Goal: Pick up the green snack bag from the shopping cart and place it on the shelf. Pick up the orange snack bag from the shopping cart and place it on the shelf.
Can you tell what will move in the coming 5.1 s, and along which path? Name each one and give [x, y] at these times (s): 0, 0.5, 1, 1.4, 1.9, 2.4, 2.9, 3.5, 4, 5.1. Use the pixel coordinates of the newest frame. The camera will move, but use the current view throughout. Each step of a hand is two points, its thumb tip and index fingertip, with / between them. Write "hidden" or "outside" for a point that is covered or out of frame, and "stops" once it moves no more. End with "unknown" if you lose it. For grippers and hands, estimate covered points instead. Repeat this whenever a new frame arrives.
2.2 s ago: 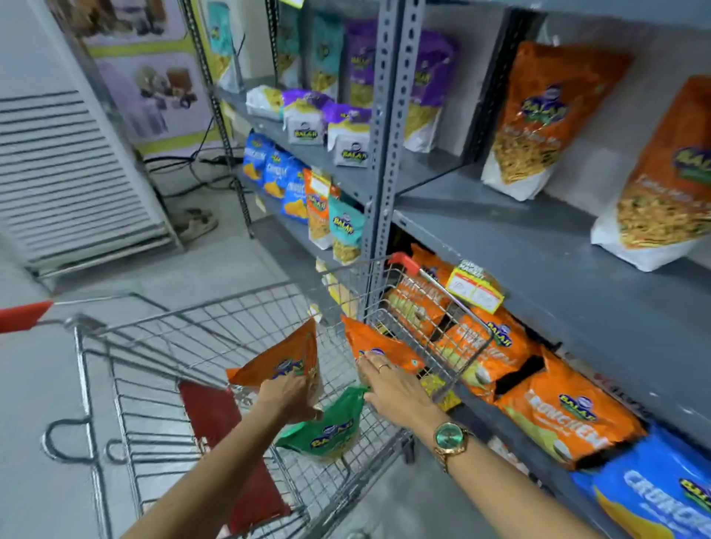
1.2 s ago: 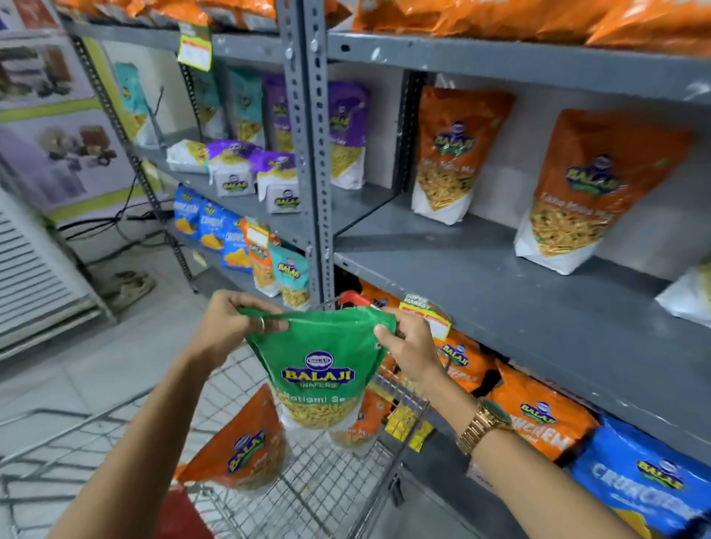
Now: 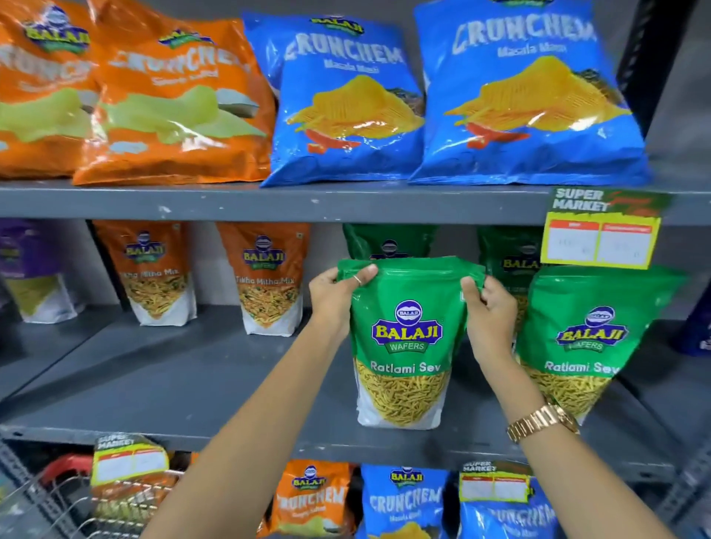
green Balaji Ratlami Sev bag: [407, 339] [422, 340] [365, 400] [365, 400] [365, 400] [365, 400] [365, 400] [365, 400] [365, 400] hidden
orange Balaji Tikha Mitha Mix bag: outside outside outside outside outside outside [27, 470] [228, 348] [269, 328] [275, 324]
left hand: [376, 274]/[371, 270] [376, 276]/[368, 268] [198, 382]/[193, 379] outside/[9, 535] outside outside outside [155, 283]/[160, 287] [206, 277]/[203, 278] outside
right hand: [466, 270]/[468, 298] [474, 288]/[495, 264] [290, 360]/[287, 342] [111, 480]/[109, 466] outside outside [49, 391]/[61, 381] [243, 272]/[250, 265] [289, 263]/[290, 251] outside

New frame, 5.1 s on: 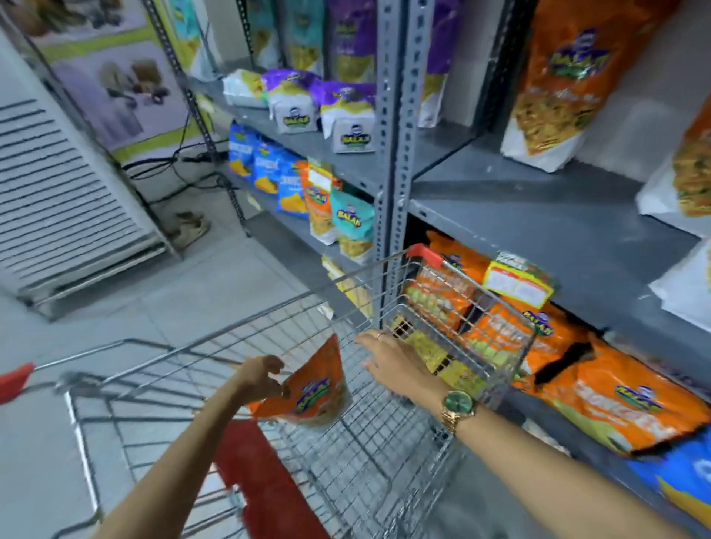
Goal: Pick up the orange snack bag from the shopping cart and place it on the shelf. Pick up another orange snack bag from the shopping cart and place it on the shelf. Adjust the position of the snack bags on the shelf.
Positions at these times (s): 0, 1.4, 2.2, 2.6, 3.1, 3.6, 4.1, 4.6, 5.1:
orange Balaji Tikha Mitha Mix bag: [689, 283] [689, 283] [689, 283] [689, 283] [689, 283] [689, 283] [689, 283] [689, 283] outside
orange Balaji Tikha Mitha Mix bag: [310, 392] [483, 214] [587, 151] [590, 149] [569, 142] [517, 118] [518, 110] stops
left hand: [284, 392]/[278, 375] [441, 102]/[444, 126] [564, 50]/[563, 60] [551, 157]/[528, 140] [521, 180]/[510, 165] [477, 158]/[470, 149] [474, 148]/[451, 133] [555, 191]/[550, 178] outside
right hand: [366, 359]/[354, 332] [625, 111]/[616, 114] outside [602, 190]/[662, 160] [571, 190]/[590, 186] [516, 169]/[539, 164] [525, 174]/[557, 155] outside outside

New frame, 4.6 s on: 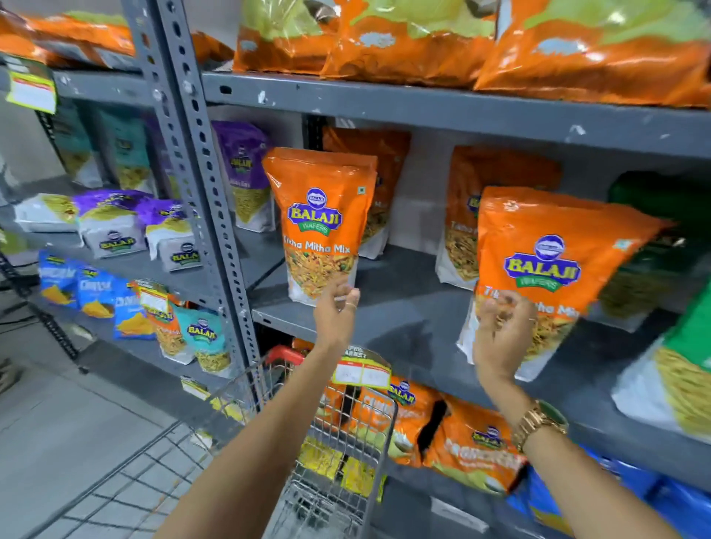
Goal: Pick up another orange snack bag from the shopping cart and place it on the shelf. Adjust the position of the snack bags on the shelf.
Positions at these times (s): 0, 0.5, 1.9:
orange Balaji Tikha Mitha Mix bag: [541, 280] [531, 283] [488, 267]
left hand: [358, 291]/[354, 279] [486, 302]/[462, 280] [557, 300]/[543, 290]
right hand: [499, 298]/[505, 294] [548, 314]/[576, 317] [689, 341]/[708, 339]

